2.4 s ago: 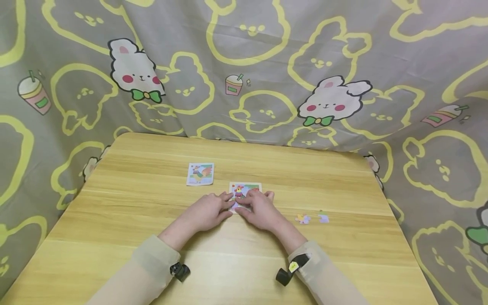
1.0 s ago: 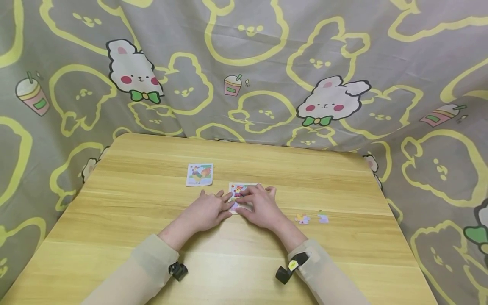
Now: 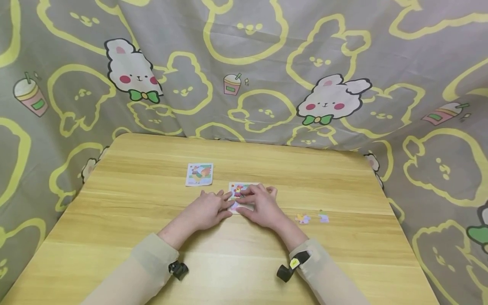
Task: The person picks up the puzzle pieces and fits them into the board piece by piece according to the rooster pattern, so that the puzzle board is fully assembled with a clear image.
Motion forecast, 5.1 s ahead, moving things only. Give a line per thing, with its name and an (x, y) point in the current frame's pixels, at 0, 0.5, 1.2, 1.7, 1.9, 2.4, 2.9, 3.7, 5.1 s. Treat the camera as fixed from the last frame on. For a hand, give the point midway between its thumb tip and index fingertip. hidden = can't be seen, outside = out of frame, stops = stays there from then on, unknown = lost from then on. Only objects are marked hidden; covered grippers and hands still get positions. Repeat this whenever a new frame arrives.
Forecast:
yellow and lavender puzzle piece: (303, 219) (303, 219) hidden hidden hidden (303, 219) (300, 215) (265, 206) (245, 205)
right hand: (236, 207) (240, 203) (271, 203) (291, 206) (297, 211) (305, 220) (303, 218) (265, 208) (246, 205)

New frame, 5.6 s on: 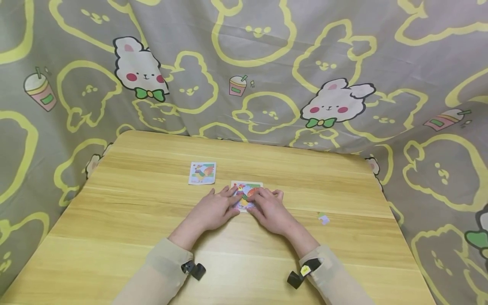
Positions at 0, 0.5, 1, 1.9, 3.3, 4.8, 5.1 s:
right hand: (247, 207) (247, 207) (249, 208) (249, 207) (249, 207) (320, 217) (326, 220)

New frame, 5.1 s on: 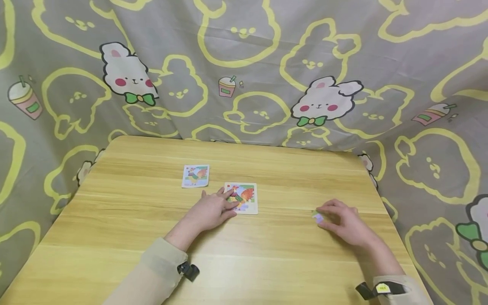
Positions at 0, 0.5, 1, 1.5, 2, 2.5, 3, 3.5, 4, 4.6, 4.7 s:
green and lavender puzzle piece: (317, 217) (318, 219) (312, 213) (303, 206) (284, 203) (266, 204) (254, 205) stops
right hand: (319, 218) (319, 220) (316, 215) (306, 209) (286, 206) (268, 206) (254, 207) (251, 207) stops

